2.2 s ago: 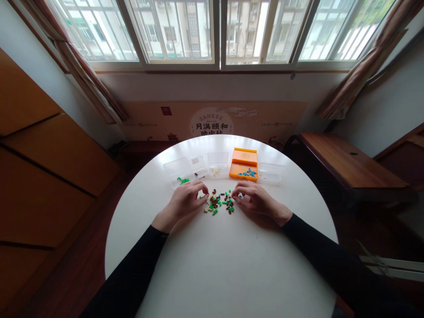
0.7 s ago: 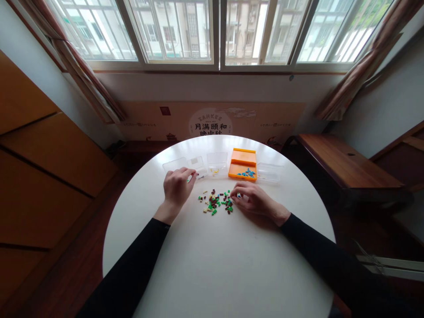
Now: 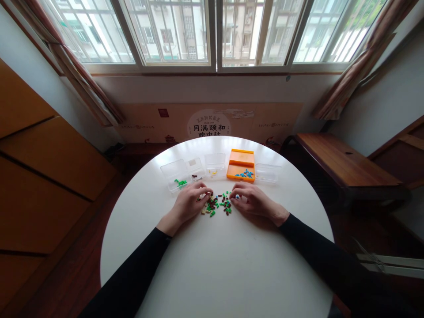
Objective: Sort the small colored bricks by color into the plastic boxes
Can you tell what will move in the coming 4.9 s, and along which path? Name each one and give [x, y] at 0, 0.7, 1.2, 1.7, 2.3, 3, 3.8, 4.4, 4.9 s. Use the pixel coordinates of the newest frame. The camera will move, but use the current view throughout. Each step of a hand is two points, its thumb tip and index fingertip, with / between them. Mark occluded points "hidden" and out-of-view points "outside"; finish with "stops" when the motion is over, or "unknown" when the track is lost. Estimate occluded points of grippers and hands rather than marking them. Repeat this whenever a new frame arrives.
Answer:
small brown brick: [211, 193] [210, 193] [197, 176] [196, 175] hidden hidden hidden hidden hidden
small dark brown brick: hidden hidden [211, 192] [211, 192] [211, 193] [201, 177] stops
left hand: [209, 194]/[213, 194] [210, 193]/[208, 196] [195, 176]/[194, 179] [195, 176]/[196, 177] [209, 192]/[211, 190] [198, 177]/[198, 177] [210, 196]/[214, 195] [217, 204]/[220, 203] [216, 205]/[220, 204]

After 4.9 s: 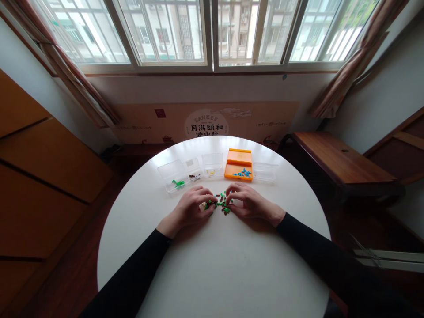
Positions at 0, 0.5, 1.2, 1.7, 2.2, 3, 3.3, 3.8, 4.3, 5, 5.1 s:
small reddish-brown brick: [225, 197] [222, 198] [207, 183] [191, 176] hidden hidden hidden hidden hidden hidden hidden
small brown brick: hidden hidden hidden hidden hidden hidden hidden [222, 197] [222, 198] [215, 191] [206, 185]
left hand: [213, 205]/[218, 204] [222, 203]/[220, 202] [205, 184]/[205, 186] [188, 176]/[188, 178] [204, 192]/[204, 194] [204, 198]/[204, 201] [205, 192]/[204, 194] [220, 201]/[219, 200] [221, 201]/[221, 201] [212, 192]/[212, 194] [203, 186]/[204, 187]
right hand: [228, 206]/[227, 207] [225, 199]/[225, 200] [228, 198]/[225, 195] [228, 199]/[225, 199] [228, 199]/[226, 199] [228, 199]/[226, 199] [228, 199]/[226, 198] [225, 200]/[225, 200] stops

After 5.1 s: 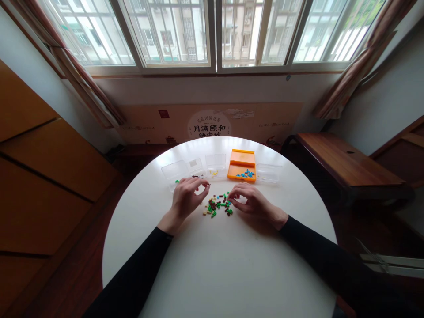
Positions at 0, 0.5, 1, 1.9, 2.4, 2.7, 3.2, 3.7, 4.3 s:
small brown brick: [209, 185] [195, 176] hidden hidden hidden hidden hidden hidden hidden
left hand: [206, 186]/[207, 187] [193, 175]/[193, 176] [212, 194]/[212, 195] [219, 197]/[218, 199] [222, 203]/[221, 201] [221, 202]/[220, 201] [222, 197]/[222, 197] [227, 198]/[224, 199] [227, 199]/[225, 199]

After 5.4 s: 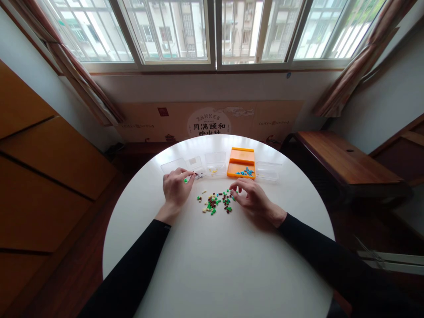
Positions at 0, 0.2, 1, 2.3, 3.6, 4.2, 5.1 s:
small tan brick: hidden hidden hidden hidden [231, 189] [260, 171] hidden
left hand: [193, 174]/[193, 175] [202, 183]/[204, 185] [211, 196]/[213, 197] [213, 193]/[213, 194] [215, 194]/[216, 195] [210, 193]/[212, 196] [204, 191]/[204, 194]
right hand: [233, 192]/[232, 193] [234, 192]/[233, 193] [233, 192]/[233, 193] [233, 193]/[231, 194] [233, 192]/[233, 193] [261, 172]/[262, 173] [247, 179]/[249, 181]

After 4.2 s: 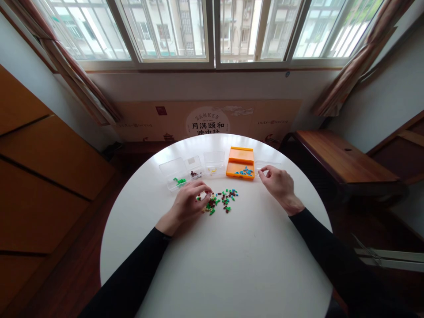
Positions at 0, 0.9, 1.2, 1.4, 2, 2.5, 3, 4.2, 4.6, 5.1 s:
small tan brick: hidden hidden [211, 190] [221, 193] [225, 196] [233, 189] [257, 172] hidden hidden hidden
small tan brick: hidden hidden hidden hidden hidden hidden hidden [201, 192] [221, 194] [225, 196]
left hand: [209, 194]/[211, 196] [203, 191]/[204, 194] [210, 190]/[209, 193] [220, 195]/[219, 196] [223, 199]/[223, 200] [212, 193]/[212, 197] [196, 194]/[198, 192] [201, 192]/[201, 194] [222, 197]/[222, 198] [225, 198]/[225, 200]
right hand: [261, 172]/[262, 173] [246, 179]/[248, 181] [237, 188]/[237, 189] [231, 196]/[231, 194] [228, 200]/[228, 200] [235, 191]/[234, 191] [259, 173]/[260, 173] [249, 177]/[248, 178] [229, 197]/[226, 195] [228, 200]/[226, 201]

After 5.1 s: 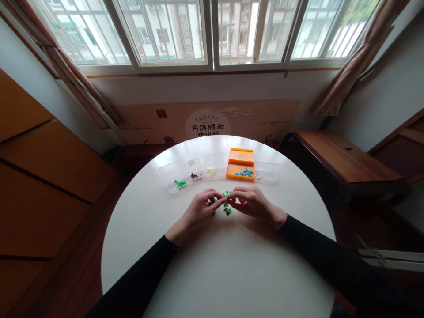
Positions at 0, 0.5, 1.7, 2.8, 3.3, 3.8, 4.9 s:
small tan brick: [226, 198] [249, 173] hidden hidden hidden hidden hidden
small tan brick: hidden hidden [206, 192] [226, 196] [248, 175] [262, 171] hidden
left hand: [226, 199]/[226, 202] [214, 195]/[215, 198] [205, 193]/[204, 196] [228, 196]/[228, 201] [212, 193]/[214, 193] [203, 196]/[207, 195] [210, 168]/[210, 171]
right hand: [228, 202]/[227, 202] [249, 174]/[248, 174] [244, 183]/[243, 185] [229, 200]/[229, 198] [248, 176]/[248, 176] [262, 171]/[262, 172] [237, 195]/[237, 197]

